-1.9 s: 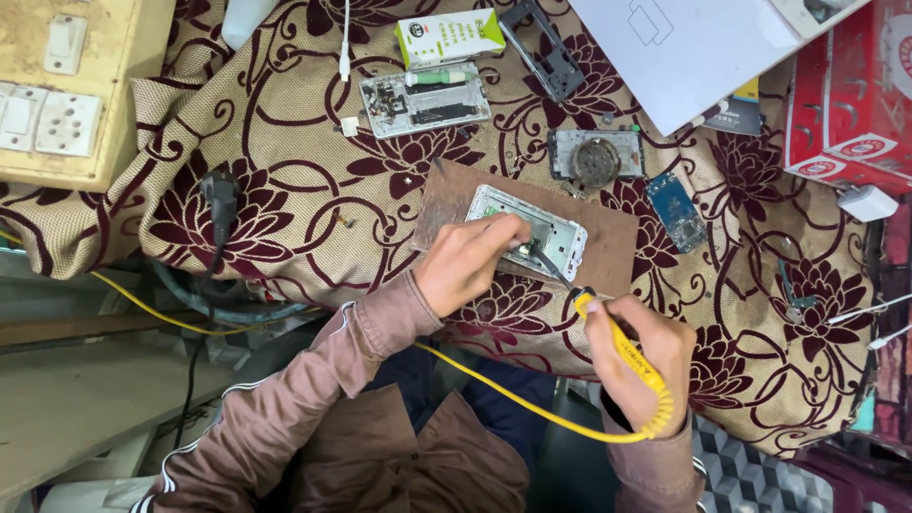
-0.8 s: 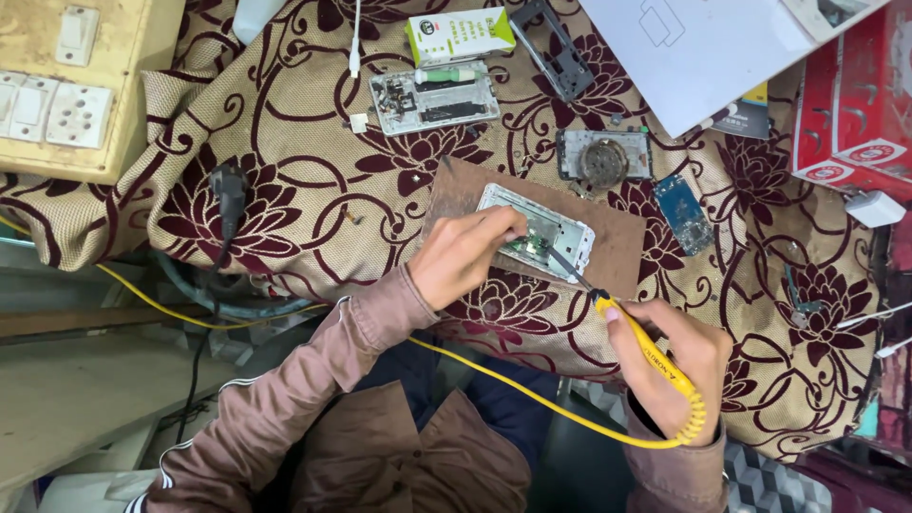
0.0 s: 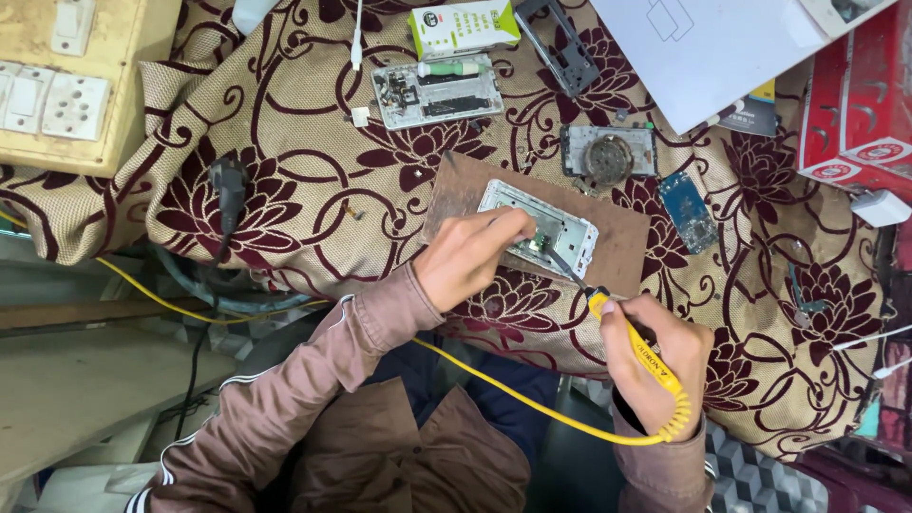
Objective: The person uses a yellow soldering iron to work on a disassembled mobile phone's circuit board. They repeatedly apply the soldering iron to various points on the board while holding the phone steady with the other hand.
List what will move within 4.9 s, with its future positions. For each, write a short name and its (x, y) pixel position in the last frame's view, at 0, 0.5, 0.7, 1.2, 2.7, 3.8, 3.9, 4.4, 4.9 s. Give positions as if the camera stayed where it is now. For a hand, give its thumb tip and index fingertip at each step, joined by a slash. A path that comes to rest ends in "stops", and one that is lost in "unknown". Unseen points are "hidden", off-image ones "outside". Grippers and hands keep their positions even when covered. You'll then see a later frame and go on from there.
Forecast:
yellow soldering iron: (614, 319) (612, 320) (620, 314) (606, 318) (630, 308) (639, 301) stops
right hand: (610, 306)/(613, 317) (601, 315)/(609, 326) (621, 297)/(624, 321) (595, 310)/(604, 316) (625, 303)/(623, 309) (635, 299)/(632, 303) (630, 305)/(631, 300) (647, 290)/(647, 312) (632, 301)/(634, 297)

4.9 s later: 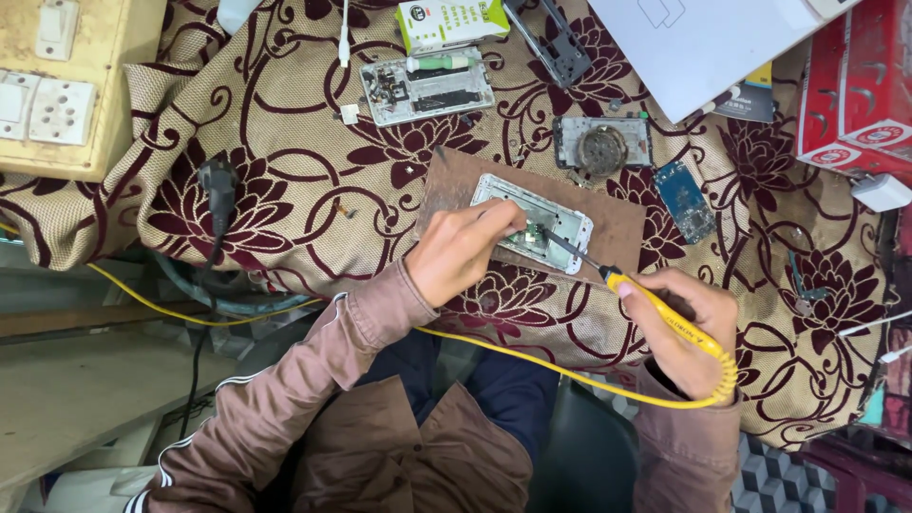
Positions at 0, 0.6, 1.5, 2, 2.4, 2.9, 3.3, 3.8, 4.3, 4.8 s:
right hand: (625, 294)/(627, 289) (646, 277)/(640, 302) (639, 281)/(635, 298) (636, 289)/(632, 295) (633, 287)/(629, 298) (635, 286)/(629, 294) (639, 285)/(631, 297) (625, 296)/(625, 293) (624, 296)/(626, 297) (638, 282)/(633, 296)

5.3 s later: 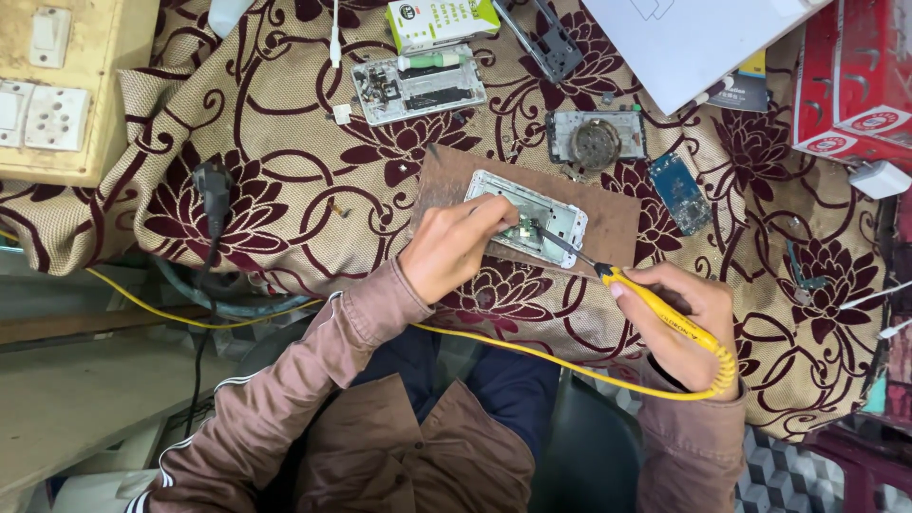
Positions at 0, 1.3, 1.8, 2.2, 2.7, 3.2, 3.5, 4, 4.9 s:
yellow soldering iron: (633, 289) (620, 297) (614, 289) (612, 293) (609, 297) (606, 298) (611, 293) (596, 301) (624, 284)
right hand: (619, 295)/(623, 282) (613, 289)/(613, 293) (610, 282)/(611, 286) (607, 290)/(610, 292) (602, 290)/(604, 289) (594, 302)/(599, 288) (608, 281)/(607, 303) (584, 306)/(588, 294) (615, 285)/(620, 270)

